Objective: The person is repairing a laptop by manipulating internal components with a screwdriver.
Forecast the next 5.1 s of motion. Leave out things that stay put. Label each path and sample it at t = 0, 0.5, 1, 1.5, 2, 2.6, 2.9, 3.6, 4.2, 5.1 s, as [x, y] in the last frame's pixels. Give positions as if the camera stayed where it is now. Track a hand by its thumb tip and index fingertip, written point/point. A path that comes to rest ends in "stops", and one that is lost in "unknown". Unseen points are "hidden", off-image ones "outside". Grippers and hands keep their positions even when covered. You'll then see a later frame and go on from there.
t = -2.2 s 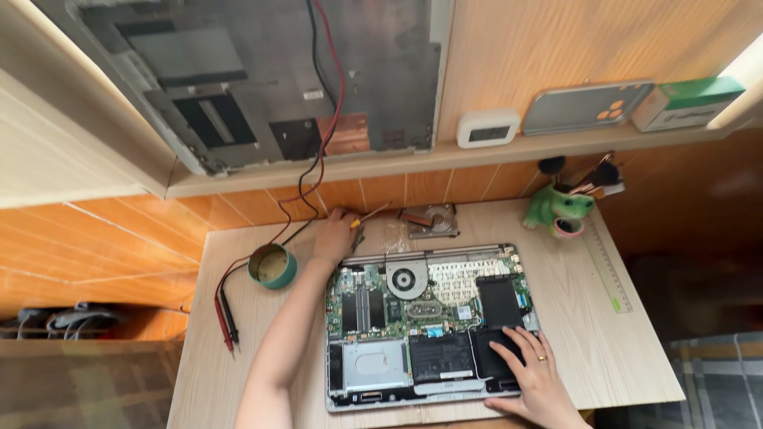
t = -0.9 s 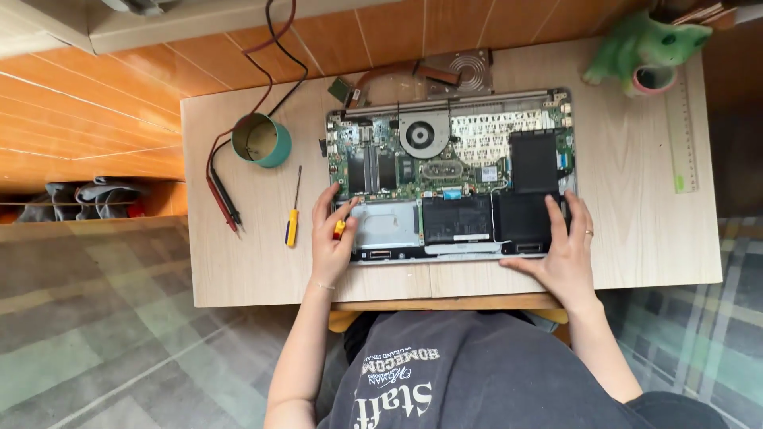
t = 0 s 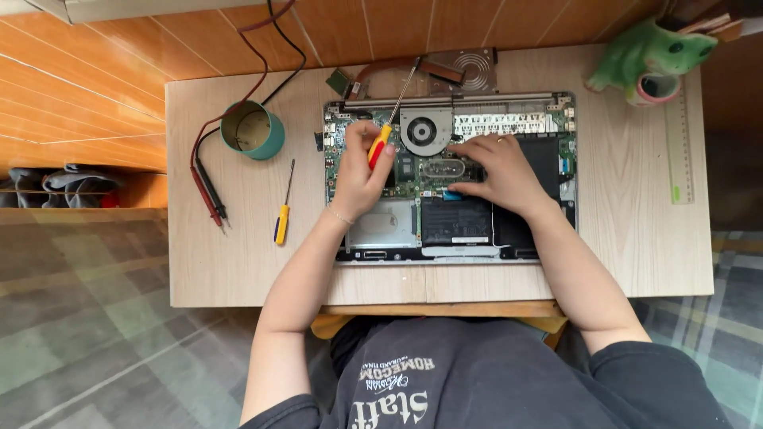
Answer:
yellow and red screwdriver: [384, 136] [371, 151] [365, 158] [295, 188] [321, 221] [322, 195] [381, 191] [381, 200] [388, 200] [395, 203]
left hand: [390, 150]/[375, 129] [372, 152]/[372, 144] [361, 162]/[353, 152] [308, 179]/[306, 168] [333, 215]/[322, 220] [325, 186]/[339, 153] [393, 191]/[384, 173] [391, 198]/[380, 192] [400, 200]/[388, 196] [406, 204]/[396, 198]

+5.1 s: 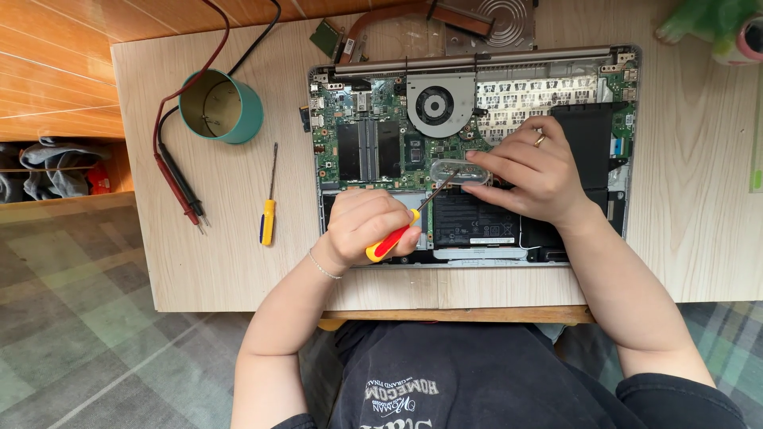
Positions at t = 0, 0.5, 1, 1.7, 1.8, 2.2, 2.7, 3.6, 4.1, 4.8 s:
yellow and red screwdriver: [407, 222] [407, 221] [386, 216] [348, 244] [350, 245] [348, 252] [347, 258] [360, 262] [360, 257] [356, 257]
clear oval plastic screw container: [460, 172] [460, 171] [459, 162] [447, 158] stops
left hand: [420, 222]/[408, 217] [420, 222]/[408, 216] [387, 215]/[383, 209] [342, 231]/[341, 242] [344, 231]/[343, 241] [345, 243]/[342, 248] [343, 251]/[342, 255] [358, 256]/[356, 258] [358, 250]/[355, 256] [355, 249]/[352, 255]
right hand: [468, 186]/[474, 159] [468, 186]/[474, 159] [470, 178]/[470, 146] [448, 219]/[420, 224] [451, 222]/[420, 226] [450, 219]/[429, 219] [443, 230]/[418, 232] [452, 230]/[431, 234] [440, 241]/[432, 235] [439, 252]/[430, 249]

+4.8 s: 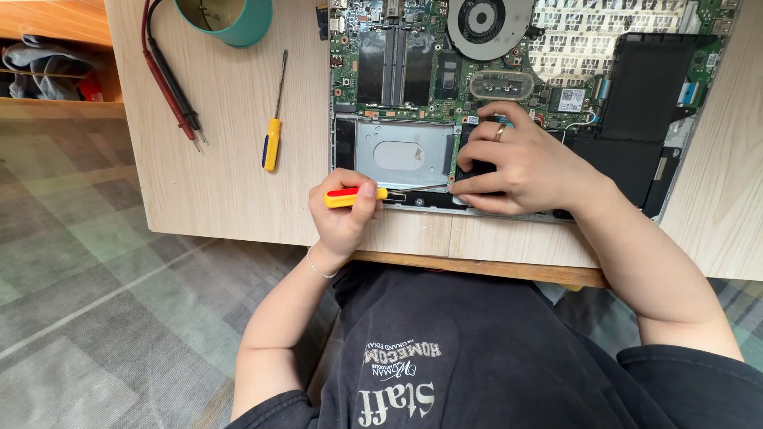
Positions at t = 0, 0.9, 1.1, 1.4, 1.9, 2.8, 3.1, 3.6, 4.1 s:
yellow and red screwdriver: [373, 194] [399, 212] [404, 208] [411, 204] hidden hidden hidden hidden hidden
left hand: [373, 186]/[369, 193] [413, 214]/[388, 211] [419, 211]/[394, 207] [427, 213]/[401, 204] [452, 228]/[446, 213] [472, 233]/[486, 211] [453, 201]/[452, 181] [455, 202]/[457, 190] [444, 198]/[451, 183]
right hand: [464, 197]/[456, 193] [469, 183]/[452, 180] [472, 183]/[455, 180] [472, 181]/[452, 178] [473, 194]/[468, 178] [465, 190]/[466, 169] [465, 185]/[467, 174] [464, 189]/[464, 173] [466, 184]/[460, 173]

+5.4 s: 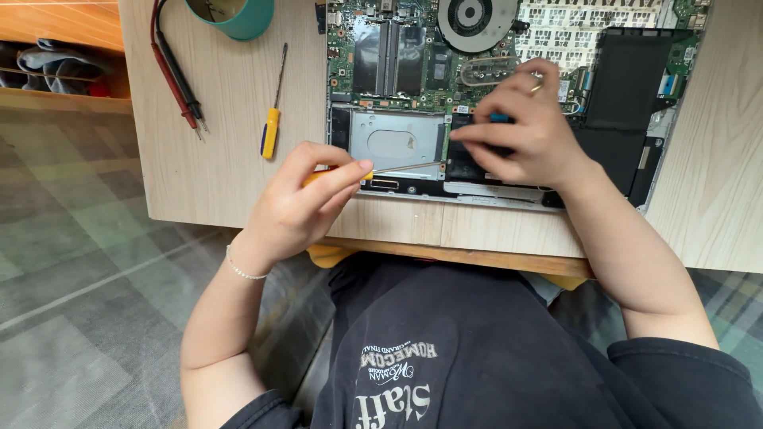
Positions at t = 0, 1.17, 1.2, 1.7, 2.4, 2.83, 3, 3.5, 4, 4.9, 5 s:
yellow and red screwdriver: [358, 175] [371, 81] [370, 73] [391, 94] [401, 99] [412, 98] [402, 102] [416, 98] [408, 99] [402, 115] [407, 117]
clear oval plastic screw container: [489, 72] [507, 67] [507, 66] [510, 54] [515, 52] [504, 67] [515, 56] [524, 50] [509, 68] [508, 79] [508, 79]
left hand: [356, 187]/[371, 164] [365, 75]/[355, 64] [366, 75]/[355, 63] [389, 96]/[371, 81] [404, 115]/[389, 94] [414, 115]/[401, 92] [404, 112]/[390, 92] [420, 111]/[405, 92] [408, 112]/[397, 89] [410, 121]/[396, 103] [417, 121]/[403, 107]
right hand: [471, 144]/[460, 140] [541, 73]/[545, 60] [539, 74]/[544, 60] [508, 94]/[524, 36] [517, 76]/[536, 42] [508, 89]/[522, 49] [517, 77]/[537, 43] [522, 71]/[546, 38] [512, 86]/[529, 46] [517, 109]/[497, 96] [499, 141]/[475, 129]

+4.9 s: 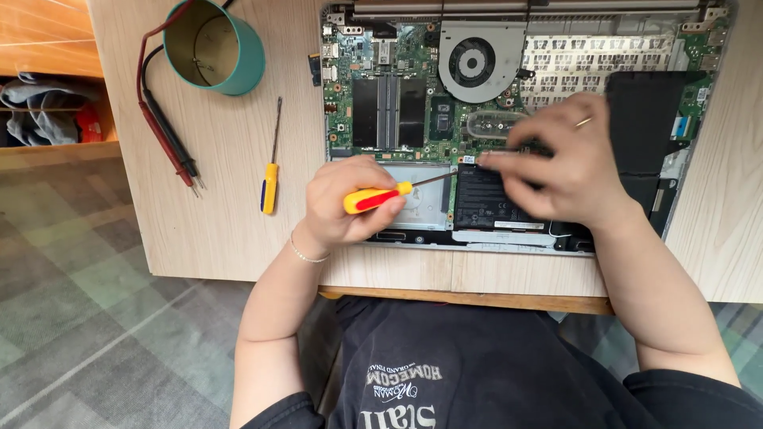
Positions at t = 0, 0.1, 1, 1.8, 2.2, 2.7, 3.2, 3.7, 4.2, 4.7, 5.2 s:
left hand: [403, 197]/[387, 181] [410, 196]/[395, 185] [422, 205]/[403, 194] [463, 199]/[464, 181] [502, 234]/[493, 213] [483, 202]/[483, 186] [478, 205]/[473, 188] [472, 188]/[469, 176] [473, 198]/[475, 180] [467, 208]/[476, 181] [474, 196]/[472, 177]
right hand: [509, 171]/[488, 161] [494, 202]/[469, 193] [456, 225]/[440, 202] [466, 238]/[453, 216] [477, 238]/[469, 212] [468, 241]/[454, 221] [472, 234]/[462, 209] stops

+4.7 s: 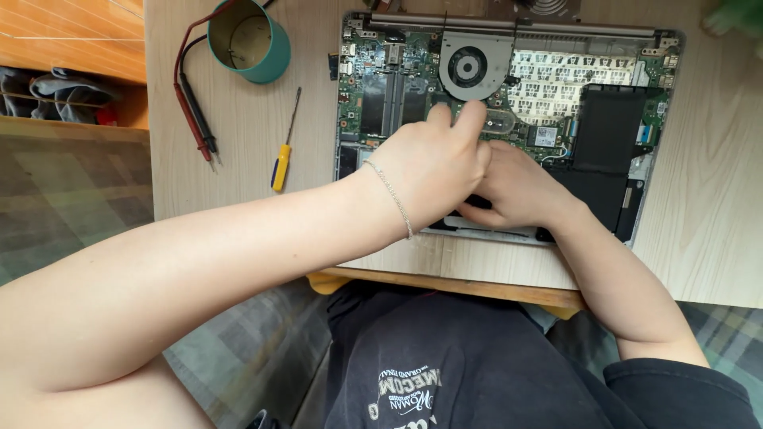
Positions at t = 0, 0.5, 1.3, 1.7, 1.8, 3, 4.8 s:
left hand: [460, 170]/[469, 147] [466, 165]/[465, 148] [458, 159]/[457, 144] [452, 161]/[451, 141] [461, 162]/[464, 142] [433, 164]/[422, 153] [444, 161]/[439, 146]

